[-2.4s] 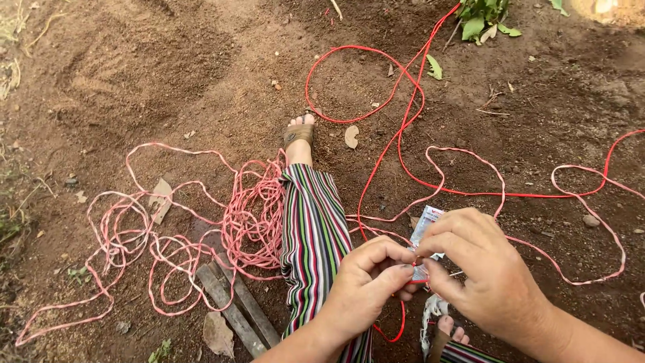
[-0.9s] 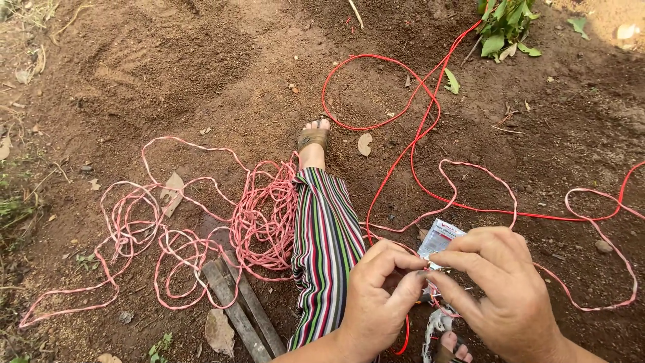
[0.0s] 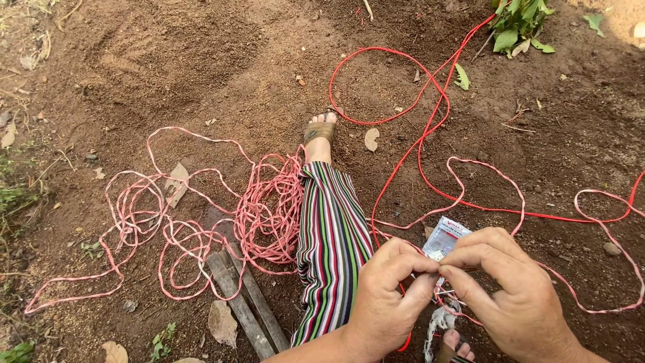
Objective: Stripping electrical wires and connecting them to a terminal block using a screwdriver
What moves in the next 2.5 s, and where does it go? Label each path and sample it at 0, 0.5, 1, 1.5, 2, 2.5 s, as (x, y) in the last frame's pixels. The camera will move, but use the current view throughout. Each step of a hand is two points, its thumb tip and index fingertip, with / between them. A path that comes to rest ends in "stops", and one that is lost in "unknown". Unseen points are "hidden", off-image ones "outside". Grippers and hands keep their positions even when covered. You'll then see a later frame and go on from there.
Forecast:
red electrical cable: (392, 173) (404, 168) (411, 173) (410, 175) (406, 173) (397, 173)
right hand: (449, 279)/(447, 270) (447, 279)/(445, 270) (447, 280)/(443, 272) (451, 286)/(442, 270) (452, 283)/(447, 272) (448, 295)/(440, 270)

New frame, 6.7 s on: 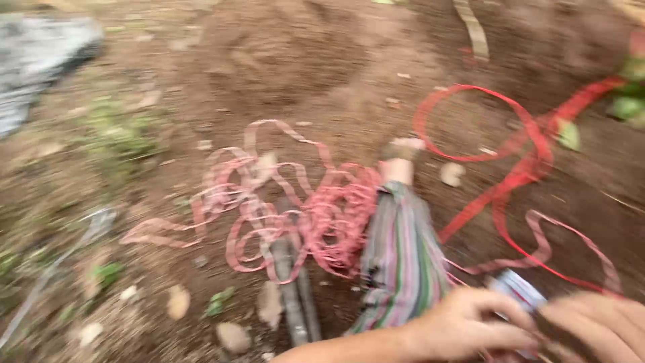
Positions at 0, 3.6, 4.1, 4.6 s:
red electrical cable: (472, 210) hidden hidden (475, 230)

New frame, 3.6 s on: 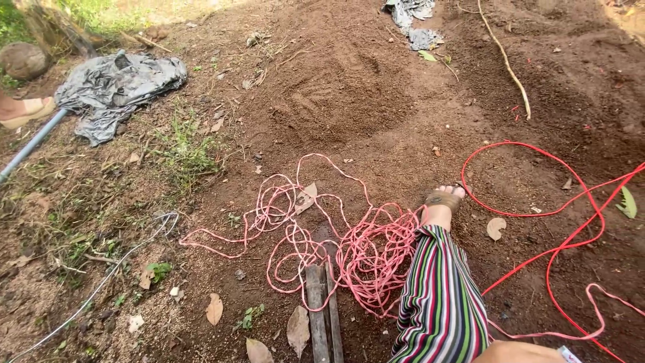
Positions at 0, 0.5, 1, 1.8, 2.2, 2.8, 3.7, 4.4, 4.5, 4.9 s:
red electrical cable: hidden hidden (529, 285) (627, 295) (638, 295) (630, 305) (625, 303) (638, 300) (630, 299) (617, 301)

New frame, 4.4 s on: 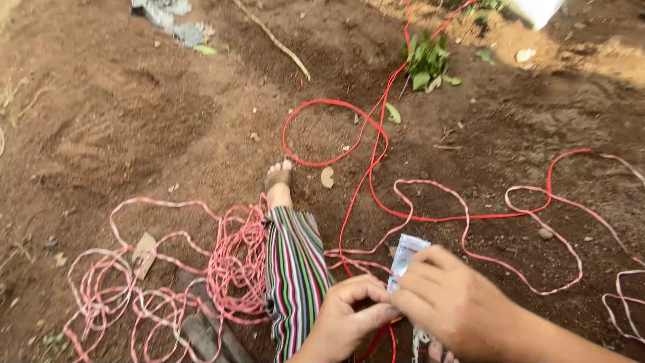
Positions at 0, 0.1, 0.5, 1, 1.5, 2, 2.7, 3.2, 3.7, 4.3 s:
red electrical cable: (357, 192) (352, 194) (347, 200) (350, 195) (351, 199) (353, 198) (385, 187) (381, 176) (366, 180) (356, 184)
brass plug pin: hidden hidden hidden hidden hidden (406, 319) (401, 284) (381, 271) (370, 291) (368, 289)
left hand: (392, 314)/(390, 311) (392, 311)/(390, 306) (394, 314)/(388, 310) (394, 320)/(391, 310) (399, 323)/(393, 317) (386, 322)/(382, 323) (380, 294)/(379, 293) (362, 278)/(360, 276) (346, 287)/(344, 290) (353, 299)/(346, 292)
right hand: (403, 317)/(397, 300) (411, 304)/(400, 284) (404, 323)/(388, 301) (402, 314)/(394, 301) (407, 316)/(407, 316) (423, 304)/(404, 288) (484, 237)/(472, 222) (425, 263)/(423, 258) (403, 257)/(397, 253) (402, 267)/(401, 253)

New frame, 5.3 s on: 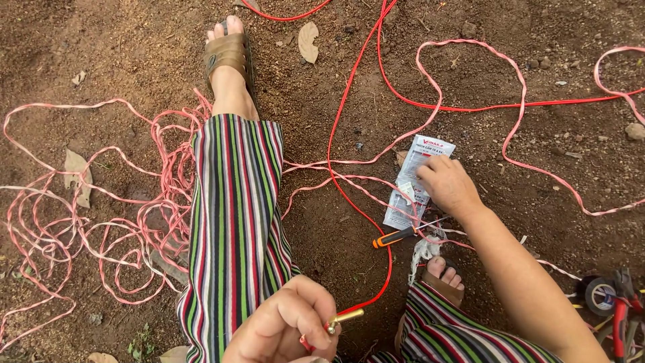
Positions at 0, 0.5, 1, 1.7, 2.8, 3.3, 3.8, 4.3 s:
red electrical cable: (337, 121) (339, 115) (345, 115) (318, 213) (296, 303) stops
brass plug pin: (348, 317) (348, 301) (350, 299) (396, 357) outside outside outside outside
brass plug pin: hidden hidden (455, 191) (399, 356) outside outside outside outside
left hand: (330, 355)/(316, 339) (329, 345)/(320, 324) (332, 346)/(325, 325) outside outside outside outside outside
right hand: (419, 180)/(421, 175) (429, 181)/(431, 176) (464, 187)/(463, 188) outside outside outside outside outside

